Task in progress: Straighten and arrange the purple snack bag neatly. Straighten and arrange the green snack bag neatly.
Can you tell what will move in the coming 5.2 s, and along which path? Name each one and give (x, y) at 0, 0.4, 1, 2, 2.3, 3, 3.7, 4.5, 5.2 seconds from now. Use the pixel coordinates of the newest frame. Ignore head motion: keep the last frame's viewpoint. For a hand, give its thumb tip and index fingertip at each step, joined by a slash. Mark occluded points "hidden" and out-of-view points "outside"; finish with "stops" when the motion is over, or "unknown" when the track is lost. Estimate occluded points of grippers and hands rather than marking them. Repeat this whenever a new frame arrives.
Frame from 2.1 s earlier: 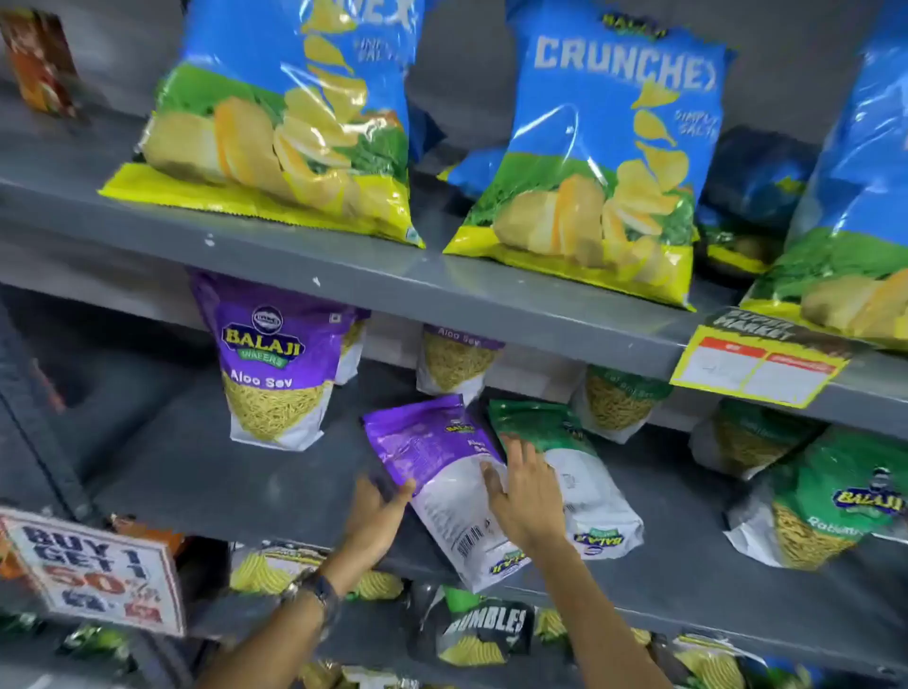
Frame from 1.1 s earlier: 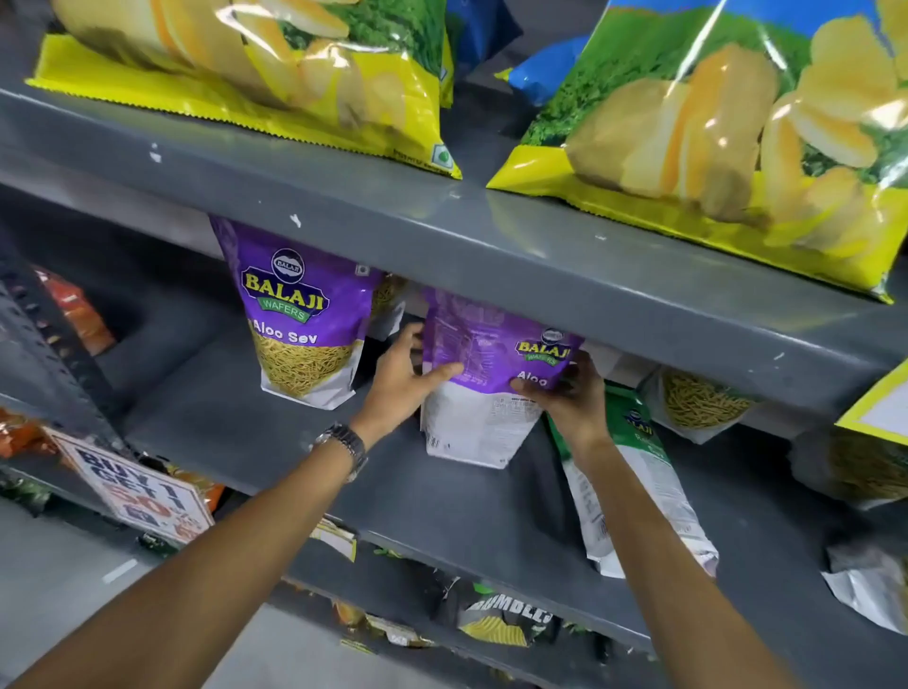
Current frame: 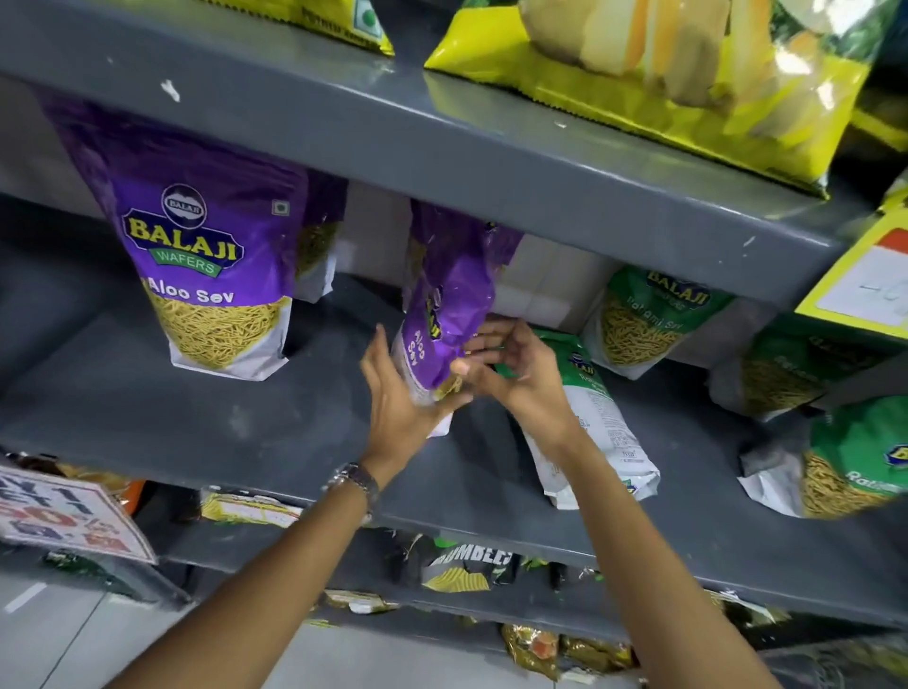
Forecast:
purple Aloo Sev snack bag: (447, 313) (434, 314) (434, 306) (440, 315) (433, 324) stops
green Ratlami Sev snack bag: (589, 419) (589, 419) (589, 419) (589, 419) (582, 418) (627, 391) (672, 384) (701, 400) (713, 399)
left hand: (476, 397)/(384, 329) (413, 394)/(364, 314) (405, 371)/(377, 324) (390, 357)/(302, 323) (563, 431)/(500, 405) (599, 422)/(567, 374) (647, 438)/(603, 397) (693, 454)/(637, 394) (651, 432)/(612, 386)
right hand: (452, 367)/(476, 332) (464, 317)/(501, 277) (455, 345)/(484, 314) (492, 339)/(521, 321) (611, 371)/(622, 358) (655, 412)/(675, 371) (706, 385)/(716, 368) (729, 429)/(740, 411) (724, 412)/(755, 379)

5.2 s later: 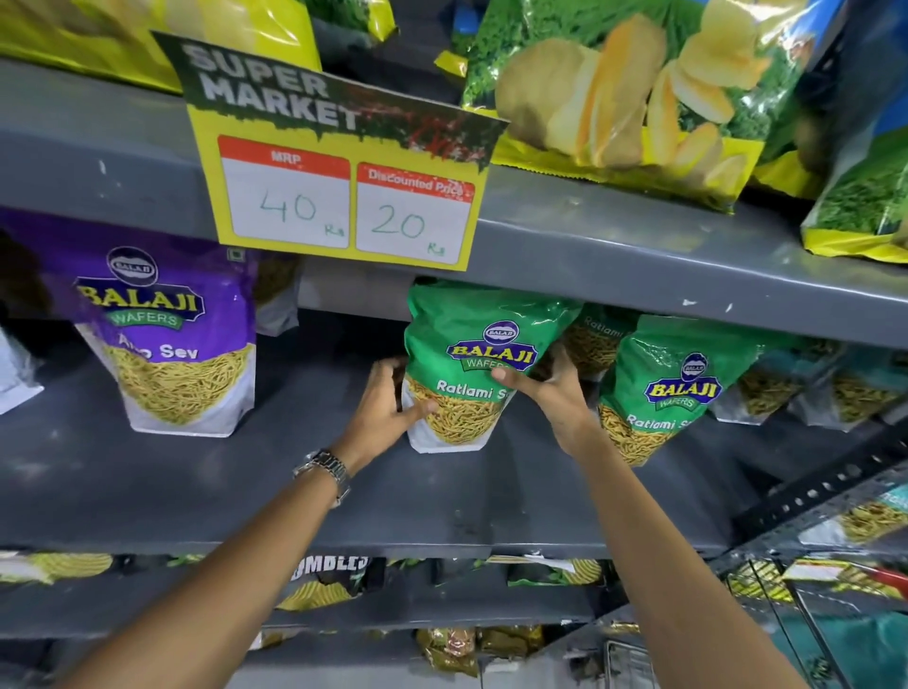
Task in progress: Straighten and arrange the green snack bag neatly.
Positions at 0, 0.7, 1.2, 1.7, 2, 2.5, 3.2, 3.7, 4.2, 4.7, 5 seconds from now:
green Ratlami Sev snack bag: (480, 364) (481, 364) (485, 368) (488, 369) (488, 369) (488, 369) (488, 369) (483, 364) (504, 398) (519, 427) (518, 425)
green Ratlami Sev snack bag: (670, 391) (670, 391) (670, 391) (670, 391) (662, 396) (694, 438) (722, 459) stops
left hand: (438, 406)/(408, 366) (434, 358)/(430, 361) (419, 365)/(409, 353) (583, 410)/(565, 398) (615, 383)/(609, 388) (630, 428)/(627, 433) (581, 474)/(580, 455) (404, 374)/(397, 361) (418, 413)/(439, 420) (423, 447)/(433, 434) (422, 449)/(435, 439)
right hand: (494, 375)/(524, 339) (506, 352)/(533, 331) (526, 352)/(551, 344) (698, 423)/(681, 412) (712, 392)/(678, 381) (745, 439)/(712, 432) (737, 501)/(746, 494) (534, 397)/(517, 382) (542, 433)/(529, 429) (563, 470)/(543, 462) (564, 470)/(545, 464)

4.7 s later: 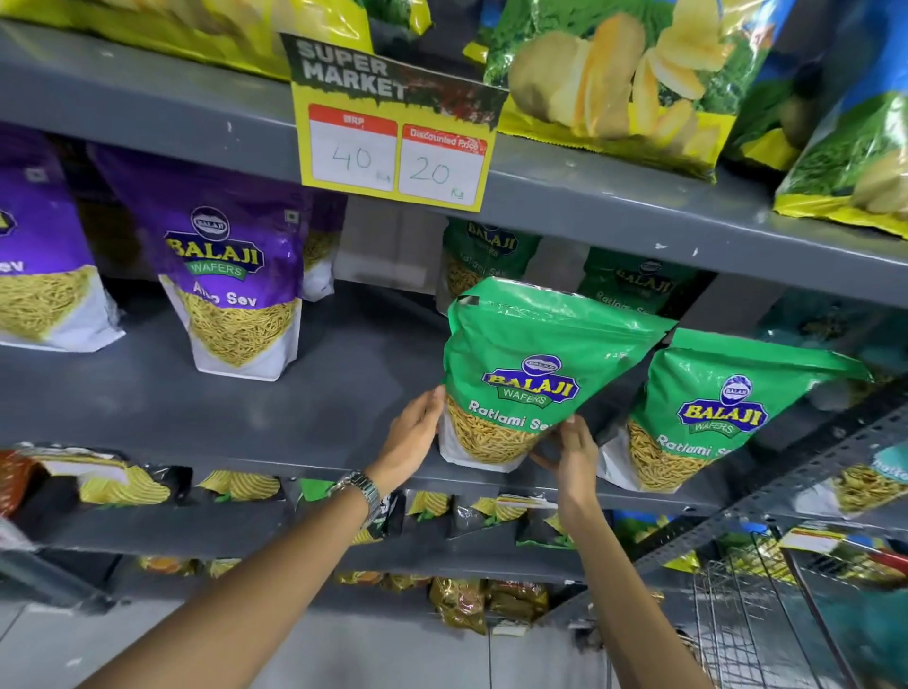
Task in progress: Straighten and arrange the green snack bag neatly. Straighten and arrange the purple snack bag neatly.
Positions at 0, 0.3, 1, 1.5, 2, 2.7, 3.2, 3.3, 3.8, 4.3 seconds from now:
purple Aloo Sev snack bag: (224, 270) (224, 270) (224, 270) (220, 273) (189, 305) (180, 315) (167, 302) stops
green Ratlami Sev snack bag: (528, 378) (527, 377) (537, 396) stops
purple Aloo Sev snack bag: (40, 249) (40, 249) (40, 249) (40, 249) (40, 249) (40, 249) (40, 249) (40, 249) (30, 233) outside
left hand: (443, 391)/(452, 385) (441, 393)/(453, 388) (162, 317)/(153, 308) (177, 301)/(190, 304) (147, 326)/(160, 335) (138, 361)/(152, 355) outside outside outside outside
right hand: (566, 420)/(549, 413) (567, 420)/(550, 414) (304, 338)/(328, 321) (268, 333)/(281, 317) (255, 376)/(263, 366) (237, 386)/(257, 380) (13, 425)/(52, 373) (13, 379)/(80, 332) (33, 308)/(71, 272) outside/(24, 325)

